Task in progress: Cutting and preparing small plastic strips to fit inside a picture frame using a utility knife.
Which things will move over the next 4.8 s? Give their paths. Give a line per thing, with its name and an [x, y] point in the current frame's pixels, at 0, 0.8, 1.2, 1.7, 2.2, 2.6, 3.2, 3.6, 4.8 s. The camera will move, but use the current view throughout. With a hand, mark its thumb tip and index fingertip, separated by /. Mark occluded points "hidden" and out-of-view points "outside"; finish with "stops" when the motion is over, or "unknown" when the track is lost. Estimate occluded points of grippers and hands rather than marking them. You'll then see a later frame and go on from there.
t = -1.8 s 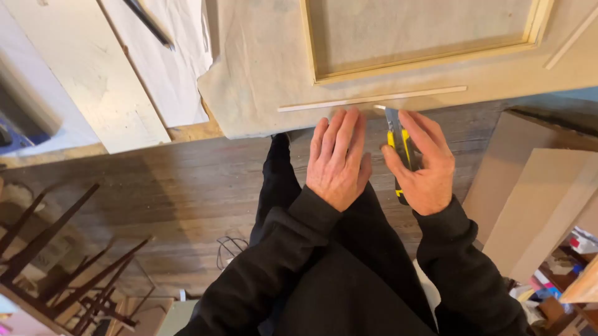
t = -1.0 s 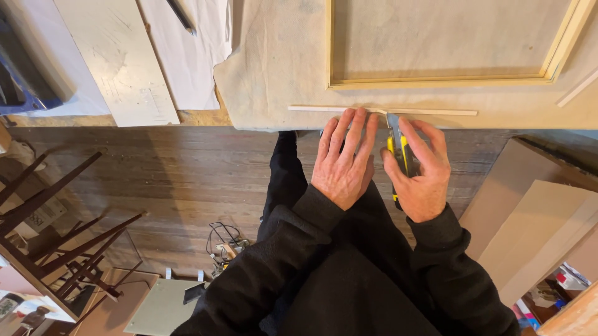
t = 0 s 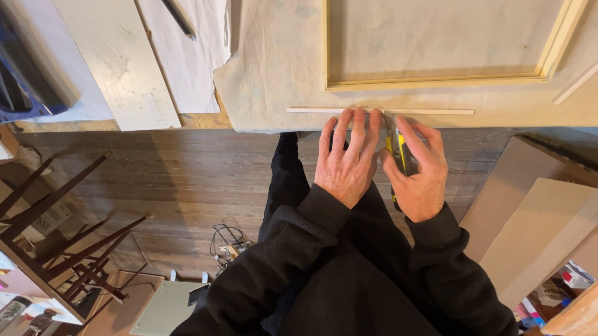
yellow and black utility knife: [397, 154] outside outside outside stops
thin white plastic strip: [381, 110] [381, 110] [381, 110] [381, 110] [381, 110] [381, 110] [381, 110] [381, 110] [363, 104]
left hand: [369, 141]/[378, 109] [371, 160]/[366, 116] [376, 156]/[374, 116] [370, 151]/[378, 116] [363, 149]/[374, 116] [355, 144]/[369, 117] [351, 145]/[367, 118] [375, 154]/[387, 125] [386, 96]/[389, 97]
right hand: [380, 150]/[398, 115] outside outside [445, 103]/[441, 101] [441, 105]/[443, 102] [387, 107]/[385, 102] [392, 110]/[390, 107] [336, 105]/[339, 103] [471, 168]/[473, 161]

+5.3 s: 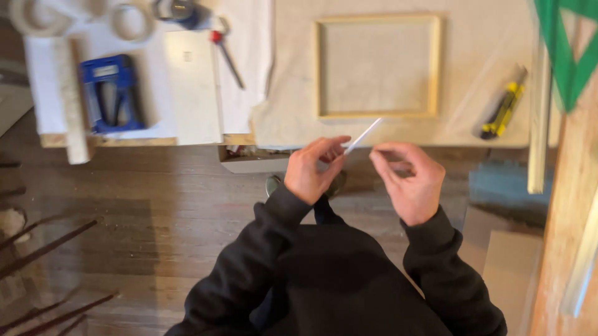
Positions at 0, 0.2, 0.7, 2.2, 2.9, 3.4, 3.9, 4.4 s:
thin white plastic strip: [348, 150] [282, 194] [67, 285] outside [6, 303] [13, 292] [46, 274] [55, 265]
left hand: [345, 159]/[348, 143] [307, 184]/[300, 158] [157, 252]/[115, 222] [86, 280]/[40, 259] [94, 274]/[47, 251] [92, 256]/[55, 236] [106, 243]/[69, 226] [103, 243]/[80, 225]
right hand: [372, 152]/[377, 147] [294, 168]/[298, 162] [128, 232]/[108, 230] [79, 253]/[51, 255] [80, 250]/[58, 248] [68, 238]/[47, 237] [117, 208]/[113, 211] [231, 161]/[230, 155]

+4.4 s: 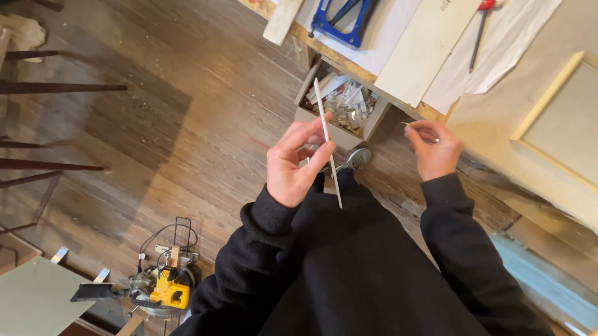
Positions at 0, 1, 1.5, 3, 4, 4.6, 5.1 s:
thin white plastic strip: [328, 144] [345, 156] [351, 151] [335, 143] [320, 136] [322, 121] [324, 116]
left hand: [333, 144]/[326, 112] [347, 166]/[351, 151] [358, 168]/[363, 154] [333, 145]/[336, 129] [344, 173]/[348, 161] [351, 171]/[357, 162] [353, 169]/[358, 159]
right hand: [408, 130]/[413, 124] [362, 186]/[365, 182] [368, 181]/[370, 176] [382, 141]/[382, 140] [363, 186]/[365, 180] stops

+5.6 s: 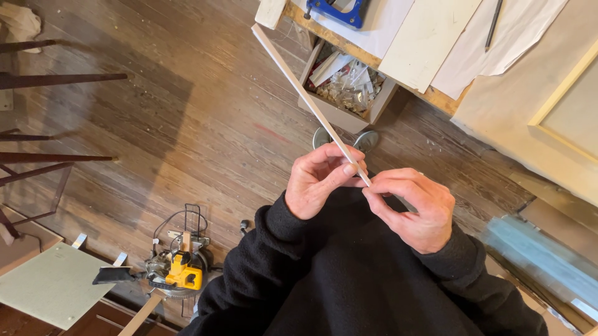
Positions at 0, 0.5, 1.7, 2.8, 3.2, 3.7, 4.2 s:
thin white plastic strip: [313, 108] [328, 104] [312, 114] [356, 163] [413, 157] [425, 249] [377, 180]
left hand: [352, 168]/[359, 157] [358, 170]/[365, 157] [345, 161]/[350, 146] [341, 185]/[356, 173] [354, 198]/[371, 188] [383, 184]/[394, 175] [420, 219]/[430, 215]
right hand: [369, 185]/[371, 185] [366, 189]/[369, 186] [372, 175]/[371, 175] [424, 124]/[421, 111] [440, 150]/[439, 135] [438, 285]/[448, 290] [467, 231]/[465, 211]

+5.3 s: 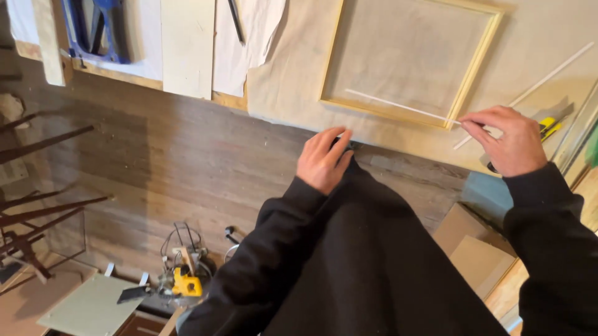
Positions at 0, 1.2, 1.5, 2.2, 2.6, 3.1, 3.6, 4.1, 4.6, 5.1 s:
thin white plastic strip: [407, 108] [395, 122] [396, 121] [392, 119] [381, 119] [398, 126] [408, 130] [387, 123] [391, 126] [404, 96]
light wooden picture frame: [409, 58] [409, 58] [409, 58] [409, 58] [409, 58] [409, 58] [409, 58] [409, 58] [409, 58] [424, 85]
left hand: [348, 153]/[349, 131] [361, 121]/[369, 111] [365, 112]/[369, 113] [355, 111]/[361, 111] [354, 111]/[358, 114] [352, 121]/[328, 88] [349, 119]/[342, 106] [351, 114]/[344, 111] [368, 152]/[360, 138] [420, 145]/[387, 132]
right hand: [466, 127]/[465, 120] [432, 132]/[430, 127] [449, 129]/[446, 123] [440, 136]/[440, 130] [394, 132]/[396, 122] [354, 128]/[346, 111] [369, 138]/[360, 116] [444, 145]/[447, 136] [455, 100]/[468, 83] [422, 49]/[439, 28]

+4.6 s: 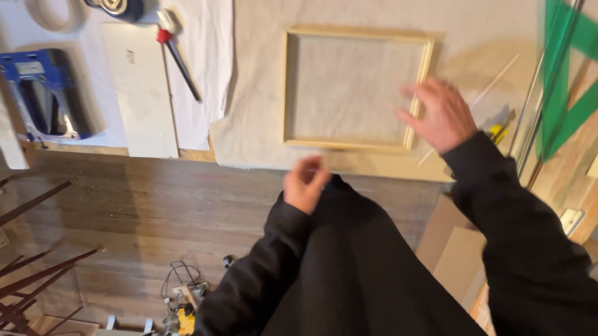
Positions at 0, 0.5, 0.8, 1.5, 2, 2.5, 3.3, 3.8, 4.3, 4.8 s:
thin white plastic strip: [348, 144] [352, 115] [355, 95] [363, 42] [362, 51] stops
thin white plastic strip: [482, 95] [482, 95] [482, 95] [482, 95] [482, 95] [468, 116] [383, 180] [361, 164] [352, 167] [352, 168]
light wooden picture frame: [355, 91] [365, 103] [357, 75] [358, 93] [356, 100] stops
left hand: [330, 172]/[321, 160] [378, 157]/[349, 148] [323, 109]/[286, 91] [349, 72]/[354, 40] [329, 99]/[316, 59] [314, 155]/[288, 125] [374, 162]/[375, 154] [346, 175]/[343, 161] [333, 172]/[336, 151] [327, 165]/[330, 153]
right hand: [398, 112]/[407, 94] [358, 69]/[371, 47] [395, 97]/[416, 71] [349, 157]/[349, 153] [413, 155]/[416, 156] [439, 136]/[444, 138] [426, 226]/[422, 213] [419, 166]/[422, 159] [404, 162]/[403, 156] [398, 162]/[397, 155]

